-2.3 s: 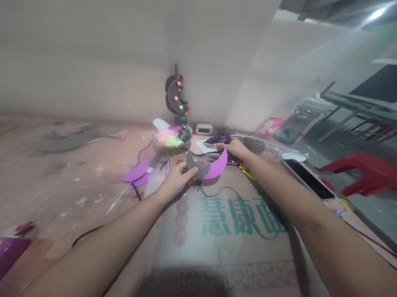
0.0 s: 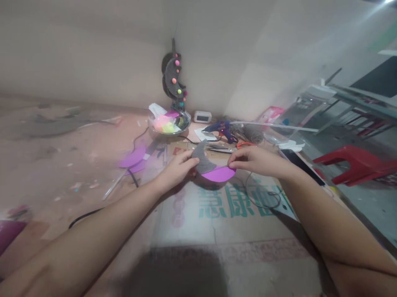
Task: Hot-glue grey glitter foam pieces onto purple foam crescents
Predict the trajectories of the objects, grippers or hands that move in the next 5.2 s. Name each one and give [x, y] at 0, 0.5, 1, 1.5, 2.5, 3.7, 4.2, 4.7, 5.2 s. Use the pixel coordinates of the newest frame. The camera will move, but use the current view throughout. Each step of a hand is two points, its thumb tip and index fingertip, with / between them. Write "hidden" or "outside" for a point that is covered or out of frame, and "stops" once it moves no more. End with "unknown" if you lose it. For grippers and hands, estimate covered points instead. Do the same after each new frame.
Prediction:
purple foam crescent partly wrapped in grey yarn: [207, 170] [210, 177] [205, 167] [209, 162] [210, 164] [207, 161] [207, 163] [211, 168] [211, 167]
left hand: [200, 161]/[201, 163] [204, 166]/[205, 168] [198, 158]/[197, 163] [202, 163]/[204, 146] [202, 168]/[207, 160] [209, 160]/[208, 156] [209, 162]/[208, 157] [213, 165]/[210, 156] [211, 167]/[210, 154]
right hand: [230, 166]/[230, 169] [224, 161]/[224, 165] [233, 151]/[233, 148] [225, 161]/[229, 168] [226, 160]/[229, 166] [222, 163]/[223, 168] [223, 164]/[223, 167] [224, 166]/[215, 159] [221, 169]/[218, 167]

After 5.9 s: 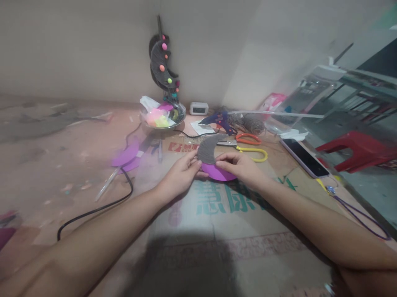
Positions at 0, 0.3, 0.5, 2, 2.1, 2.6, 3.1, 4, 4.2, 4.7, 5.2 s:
purple foam crescent partly wrapped in grey yarn: [208, 163] [208, 162] [208, 161] [209, 165] [210, 167] [215, 165] [215, 166] [215, 167] [215, 167] [215, 165] [212, 162]
left hand: [207, 162]/[210, 150] [207, 161]/[209, 151] [206, 160]/[208, 150] [209, 164]/[213, 153] [211, 167]/[216, 155] [204, 167]/[212, 153] [206, 169]/[214, 160] [205, 171]/[213, 162] [205, 171]/[213, 163] [200, 164]/[208, 149] [208, 165]/[206, 170]
right hand: [215, 165]/[213, 164] [218, 160]/[216, 163] [223, 153]/[218, 156] [218, 159]/[216, 159] [217, 160]/[218, 164] [220, 158]/[222, 164] [219, 159]/[222, 165] [219, 160]/[222, 165] [219, 161]/[222, 166] [220, 158]/[223, 164] [222, 157]/[219, 161]

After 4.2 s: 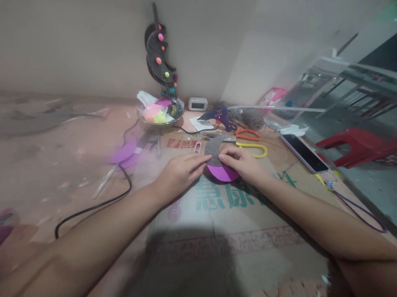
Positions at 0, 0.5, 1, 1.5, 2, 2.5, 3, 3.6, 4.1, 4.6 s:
purple foam crescent partly wrapped in grey yarn: [214, 163] [214, 160] [211, 157] [209, 156] [211, 161] [211, 164] [210, 164] [208, 160] stops
left hand: [204, 166]/[213, 159] [199, 160]/[207, 145] [207, 160]/[206, 166] [207, 159]/[205, 164] [210, 164]/[207, 169] [210, 165]/[207, 170] [210, 163]/[204, 171] [207, 159]/[201, 167] stops
right hand: [218, 156]/[222, 162] [219, 153]/[223, 159] [221, 152]/[218, 157] [219, 155]/[220, 159] [218, 155]/[220, 159] [215, 158]/[218, 164] [217, 156]/[219, 163] [216, 160]/[218, 165] [230, 143]/[224, 142] [226, 150]/[225, 148]

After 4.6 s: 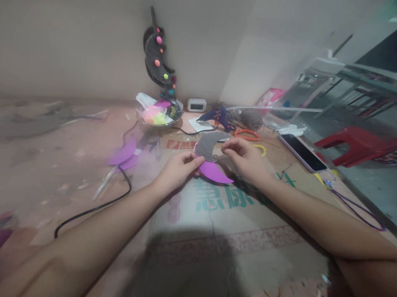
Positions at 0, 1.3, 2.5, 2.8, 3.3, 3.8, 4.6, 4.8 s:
purple foam crescent partly wrapped in grey yarn: [207, 161] [211, 161] [205, 161] [205, 160] [203, 158] [205, 161] [211, 163] [212, 168]
left hand: [205, 158]/[200, 167] [209, 164]/[206, 169] [204, 156]/[200, 167] [204, 156]/[200, 167] [202, 153]/[199, 164] [203, 155]/[200, 165] [207, 162]/[203, 169] [210, 167]/[207, 173]
right hand: [225, 150]/[224, 149] [215, 158]/[221, 164] [214, 163]/[214, 165] [216, 159]/[214, 164] [228, 146]/[226, 155] [217, 158]/[213, 152] [219, 158]/[218, 161] [215, 165]/[212, 164]

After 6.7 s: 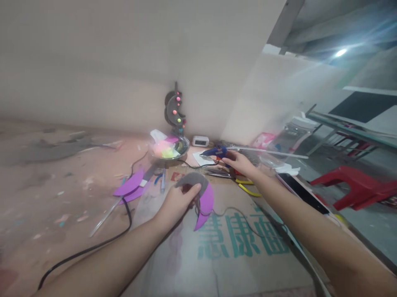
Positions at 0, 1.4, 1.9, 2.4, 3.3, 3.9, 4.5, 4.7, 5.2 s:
blue hot glue gun: [218, 153] [240, 205] [236, 207] [234, 208] [236, 207] [239, 204] [240, 201] [240, 200] [242, 198]
right hand: [222, 160]/[223, 154] [230, 213]/[233, 212] [227, 215]/[233, 215] [225, 214]/[233, 216] [226, 214]/[232, 214] [229, 211]/[236, 212] [231, 207]/[237, 209] [231, 206]/[240, 209] [233, 203]/[237, 207]

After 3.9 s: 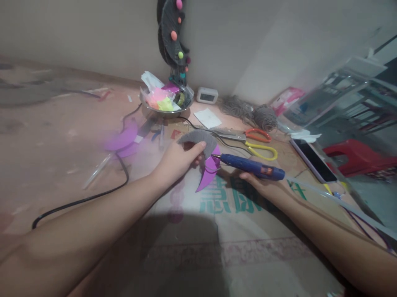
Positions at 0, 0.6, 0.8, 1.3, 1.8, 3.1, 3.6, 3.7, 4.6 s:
purple foam crescent partly wrapped in grey yarn: [210, 153] [211, 154] [211, 154] [212, 155] [214, 156] [214, 156] [211, 149] [211, 150] [213, 163]
blue hot glue gun: [252, 167] [255, 164] [255, 162] [257, 161] [278, 140] [228, 107] stops
left hand: [206, 144]/[202, 152] [206, 145]/[202, 153] [207, 145]/[202, 153] [207, 146]/[202, 152] [209, 146]/[204, 154] [209, 146]/[204, 153] [204, 141]/[199, 151] [204, 141]/[200, 152] [210, 153]/[203, 161]
right hand: [237, 173]/[244, 175] [241, 169]/[246, 172] [241, 168]/[249, 172] [243, 166]/[245, 170] [265, 146]/[257, 162] [237, 121]/[238, 114] [220, 180]/[231, 175] [221, 183]/[228, 176] [233, 156]/[231, 158]

